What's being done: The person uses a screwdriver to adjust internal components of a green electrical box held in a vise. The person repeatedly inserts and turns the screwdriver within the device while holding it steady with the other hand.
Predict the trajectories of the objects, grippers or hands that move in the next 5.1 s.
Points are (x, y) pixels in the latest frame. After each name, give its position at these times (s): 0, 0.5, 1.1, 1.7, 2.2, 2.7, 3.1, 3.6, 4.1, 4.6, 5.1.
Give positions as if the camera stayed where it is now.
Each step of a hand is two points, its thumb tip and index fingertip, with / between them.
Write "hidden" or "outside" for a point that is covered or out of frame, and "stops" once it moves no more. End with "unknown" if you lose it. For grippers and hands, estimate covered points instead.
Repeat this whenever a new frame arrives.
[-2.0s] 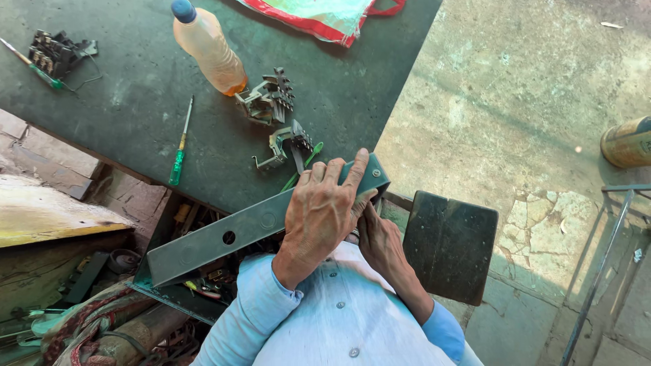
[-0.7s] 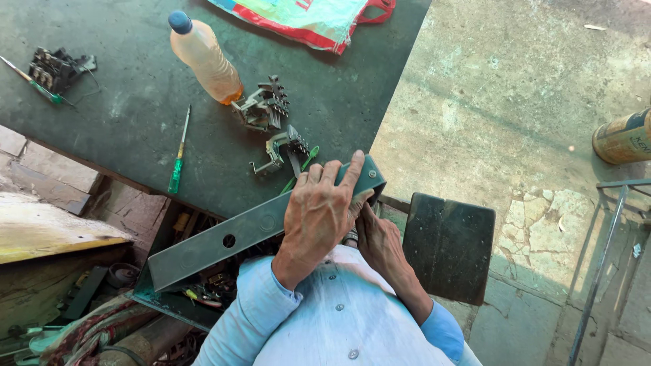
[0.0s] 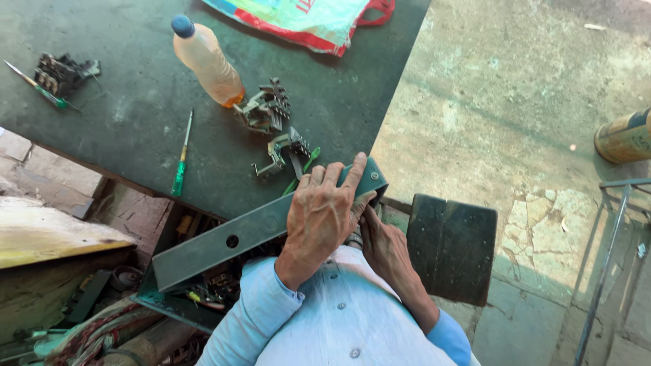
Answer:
green metal electrical box: (270, 225) (272, 221) (269, 223) (273, 218) (274, 233) (263, 234) (259, 232) (260, 226) (261, 230) (254, 228) (257, 226)
flat metal hand tool (file): hidden (392, 211) (368, 213) (375, 215) (380, 215) (373, 236) (317, 247) (332, 263) (306, 257) (307, 257) (330, 261)
left hand: (371, 194)/(360, 153) (372, 192)/(361, 152) (373, 194)/(361, 152) (376, 193)/(366, 149) (285, 245)/(271, 194) (262, 245)/(246, 203) (260, 239)/(243, 200) (259, 236)/(245, 197) (260, 235)/(245, 199) (253, 238)/(240, 197) (258, 234)/(243, 196)
right hand: (361, 221)/(363, 198) (394, 230)/(392, 207) (363, 221)/(365, 198) (376, 225)/(376, 200) (373, 221)/(373, 199) (366, 248)/(366, 225) (310, 258)/(310, 240) (329, 270)/(323, 243) (304, 271)/(298, 242) (301, 270)/(299, 243) (331, 279)/(319, 254)

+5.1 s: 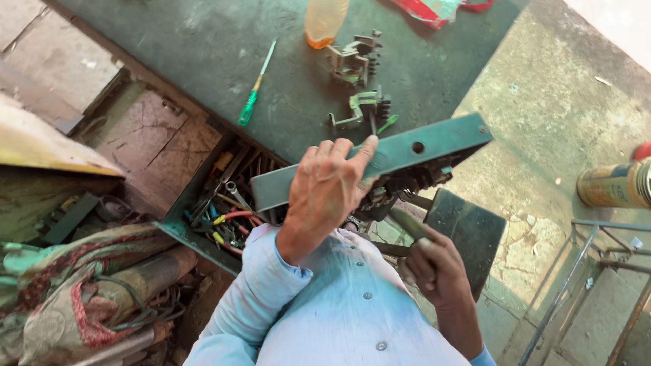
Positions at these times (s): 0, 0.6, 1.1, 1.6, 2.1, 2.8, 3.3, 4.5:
flat metal hand tool (file): (411, 226) (425, 218) (410, 227) (437, 221) (392, 224) (375, 214) stops
right hand: (414, 243)/(395, 218) (440, 231)/(420, 209) (417, 243)/(412, 231) (454, 233)/(436, 222) (401, 240)/(398, 223) (370, 231)/(373, 197) (373, 231)/(371, 204) (373, 235)/(375, 202)

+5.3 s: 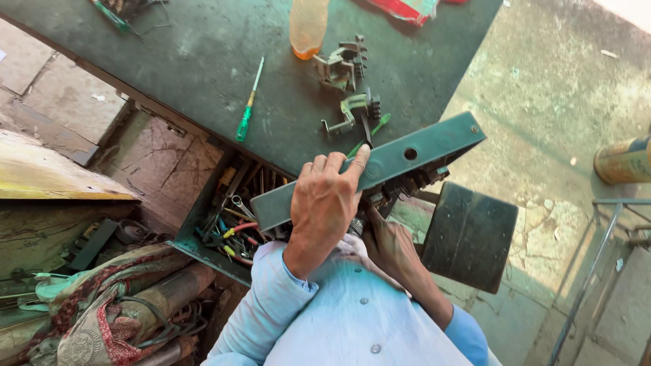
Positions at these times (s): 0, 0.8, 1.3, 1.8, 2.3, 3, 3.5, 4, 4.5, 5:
green metal electrical box: (371, 176) (375, 179) (374, 182) (372, 178) (374, 178) (376, 185) (393, 186) (415, 166) (403, 152) (388, 153)
flat metal hand tool (file): (372, 213) (374, 220) (372, 220) (370, 214) (373, 215) (402, 231) (421, 225) (421, 218) (381, 218) (371, 224)
left hand: (359, 193)/(366, 150) (356, 189)/(366, 147) (356, 191)/(367, 149) (359, 193)/(368, 150) (359, 194)/(369, 150) (357, 191)/(370, 152) (366, 197)/(379, 153) (392, 175)/(393, 135) (366, 188)/(368, 149) (367, 188)/(365, 155)
right hand: (370, 237)/(368, 213) (373, 239)/(370, 207) (374, 239)/(371, 205) (371, 241)/(371, 208) (370, 235)/(369, 205) (408, 252)/(403, 225) (427, 241)/(417, 211) (425, 231)/(408, 206) (383, 235)/(368, 209) (366, 236)/(361, 221)

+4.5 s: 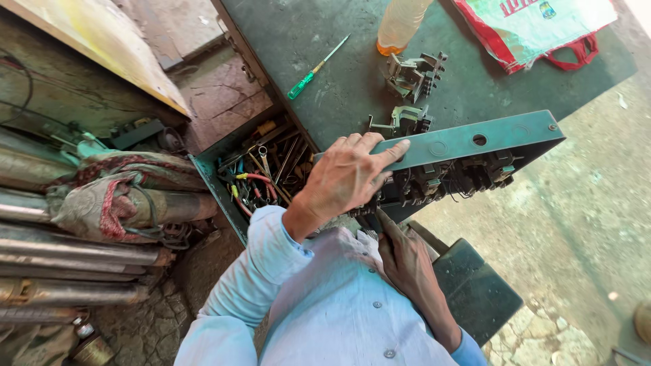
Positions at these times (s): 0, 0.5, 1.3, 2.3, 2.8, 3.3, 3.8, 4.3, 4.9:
green metal electrical box: (437, 160) (421, 151) (429, 163) (428, 161) (429, 159) (430, 155) (428, 161) stops
flat metal hand tool (file): (389, 224) (378, 227) (378, 236) (378, 233) (377, 230) (377, 221) (377, 231) stops
right hand: (383, 239)/(381, 210) (367, 236)/(370, 220) (369, 238)/(373, 206) (368, 238)/(369, 221) (368, 237)/(370, 216) (365, 239)/(368, 225) (370, 238)/(370, 212) (370, 244)/(371, 228) (368, 241)/(372, 222)

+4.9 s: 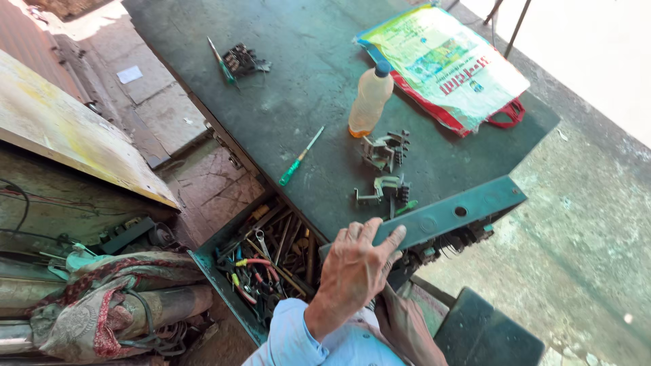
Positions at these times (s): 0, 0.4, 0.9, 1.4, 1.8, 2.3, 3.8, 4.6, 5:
flat metal hand tool (file): (388, 292) (388, 291) (390, 300) (389, 296) (390, 303) (388, 294) (390, 298) (388, 294) (439, 296)
right hand: (381, 308)/(380, 287) (382, 310)/(380, 287) (382, 308)/(380, 278) (385, 313)/(382, 285) (385, 314)/(382, 280) (384, 312)/(381, 286) (385, 309)/(379, 284) (387, 312)/(385, 294) (435, 309)/(424, 289)

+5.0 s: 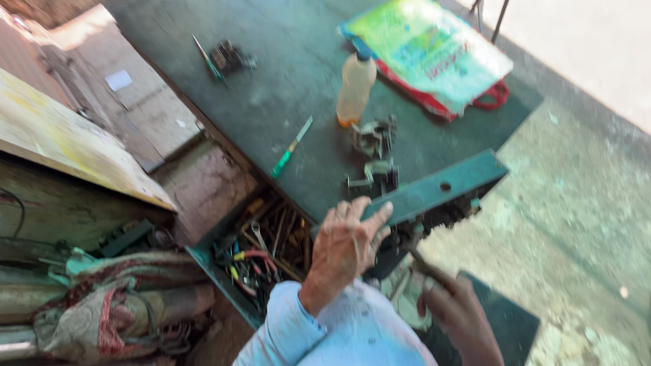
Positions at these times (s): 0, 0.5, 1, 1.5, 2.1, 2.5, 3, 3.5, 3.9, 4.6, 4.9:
flat metal hand tool (file): (430, 270) (430, 245) (419, 269) (384, 273) (384, 275) (383, 277) (381, 269) (382, 274) (382, 269) (379, 268) (417, 273)
right hand: (426, 283)/(416, 266) (442, 261)/(420, 233) (418, 283)/(414, 261) (377, 282)/(374, 256) (376, 283)/(374, 261) (375, 283)/(373, 257) (374, 283)/(374, 271) (374, 282)/(373, 267) (372, 284)/(373, 275) (371, 284)/(371, 269) (420, 293)/(414, 272)

